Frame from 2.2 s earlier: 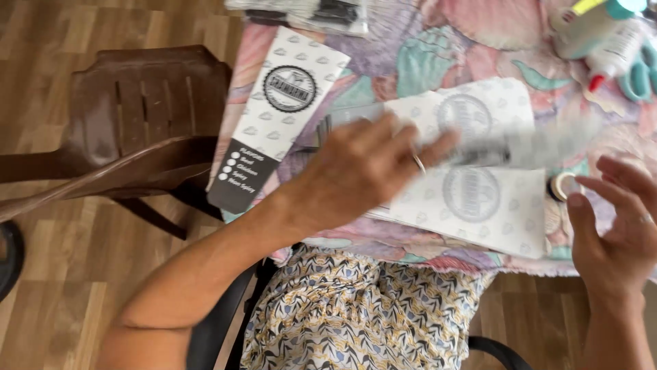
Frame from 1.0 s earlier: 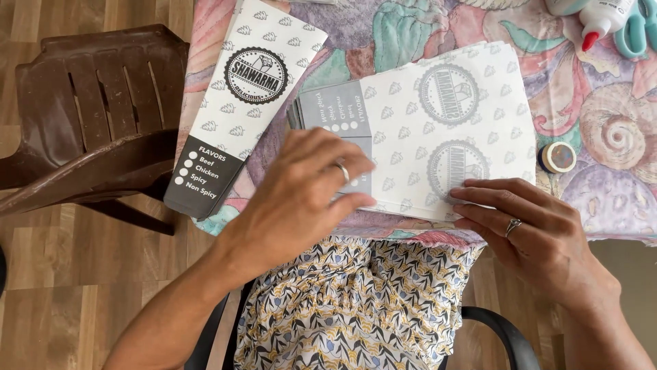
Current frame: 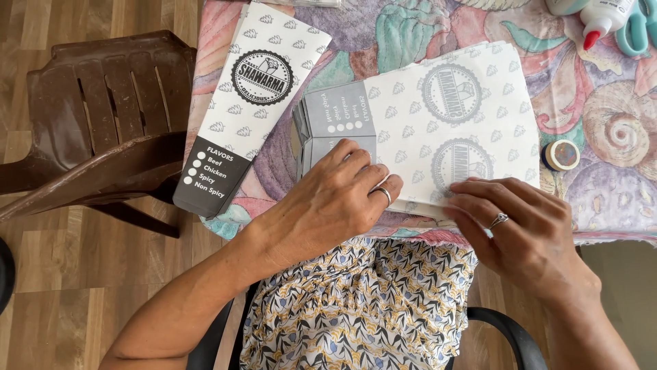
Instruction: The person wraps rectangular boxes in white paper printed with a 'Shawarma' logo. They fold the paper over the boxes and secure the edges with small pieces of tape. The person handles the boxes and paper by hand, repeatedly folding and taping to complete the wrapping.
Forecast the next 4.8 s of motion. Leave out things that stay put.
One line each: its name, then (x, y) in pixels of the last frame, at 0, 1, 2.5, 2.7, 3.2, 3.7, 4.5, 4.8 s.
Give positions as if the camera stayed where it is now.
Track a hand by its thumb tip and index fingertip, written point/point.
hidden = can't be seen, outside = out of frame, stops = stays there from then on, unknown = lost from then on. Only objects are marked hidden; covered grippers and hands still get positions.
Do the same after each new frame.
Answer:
Shawarma printed paper sheet: (429, 137) (431, 133) (431, 125) (429, 124) (436, 124) (437, 136) (442, 123) (446, 121)
left hand: (375, 173)/(387, 183) (382, 181)/(376, 188) (343, 178)/(324, 181) (339, 175)/(311, 172) (361, 201)/(362, 193) (389, 232)/(400, 197) (349, 193)/(442, 193) (347, 188)/(452, 189)
right hand: (447, 213)/(452, 202) (433, 199)/(435, 197) (410, 197)/(412, 196) (411, 199)/(413, 198) (434, 200)/(435, 199) (460, 210)/(463, 210) (490, 199)/(487, 199) (476, 197)/(483, 196)

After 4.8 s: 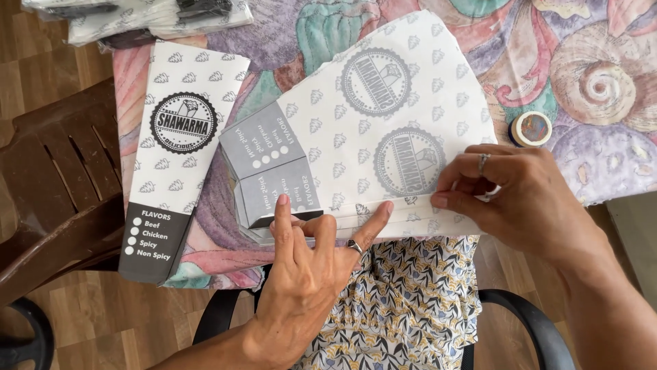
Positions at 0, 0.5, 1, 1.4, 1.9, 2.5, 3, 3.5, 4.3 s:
Shawarma printed paper sheet: (368, 134) (363, 138) (369, 136) (370, 134) (369, 141) (356, 145) (356, 140) (357, 143) (346, 150)
small round cream-rimmed jar: (532, 128) (532, 128) (532, 128) (532, 128) (532, 128) (405, 221) (402, 221) (431, 218) (332, 227)
left hand: (285, 224)/(390, 207) (306, 233)/(389, 208) (307, 231)/(395, 205) (309, 227)/(401, 205) (310, 236)/(398, 207) (307, 236)/(390, 207) (300, 234)/(393, 204) (318, 236)/(396, 204) (332, 230)/(312, 218)
right hand: (432, 199)/(439, 197) (472, 192)/(477, 187) (482, 196)/(482, 188) (474, 193)/(482, 183) (538, 161)/(550, 141) (422, 239)/(416, 211) (414, 247)/(407, 217) (443, 232)/(440, 209) (341, 253)/(334, 200)

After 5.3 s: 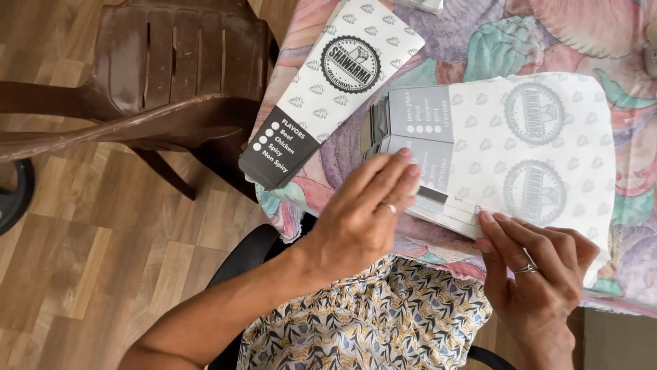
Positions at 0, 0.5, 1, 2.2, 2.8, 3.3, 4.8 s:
Shawarma printed paper sheet: (503, 152) (500, 151) (506, 153) (509, 159) (515, 150) outside (509, 173)
left hand: (413, 198)/(422, 172) (368, 171)/(372, 144) (398, 211)/(423, 197) (413, 196)/(400, 216) (451, 232)/(460, 221) (462, 233)/(446, 221) (480, 235)/(437, 222)
right hand: (483, 233)/(484, 222) (479, 232)/(483, 220) (490, 220)/(484, 215) (482, 220)/(488, 217) (485, 214)/(488, 207) (564, 176)/(577, 179) (481, 202)/(482, 201)

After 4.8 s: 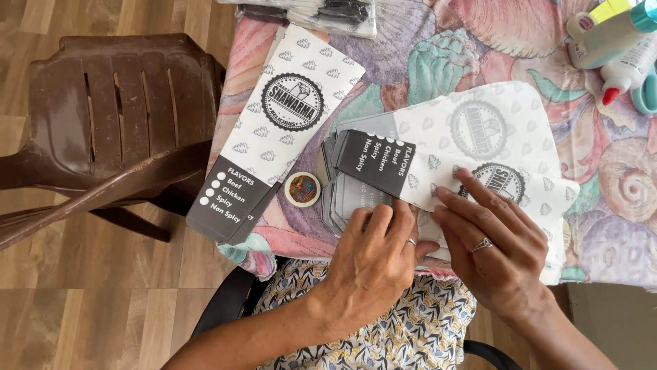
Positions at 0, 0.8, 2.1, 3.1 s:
left hand: (441, 243)/(399, 235) (381, 188)/(380, 202) (393, 204)/(418, 195) (423, 195)/(373, 167)
right hand: (435, 212)/(436, 211) (479, 239)/(475, 232) (522, 261)/(519, 252) (291, 188)/(269, 177)

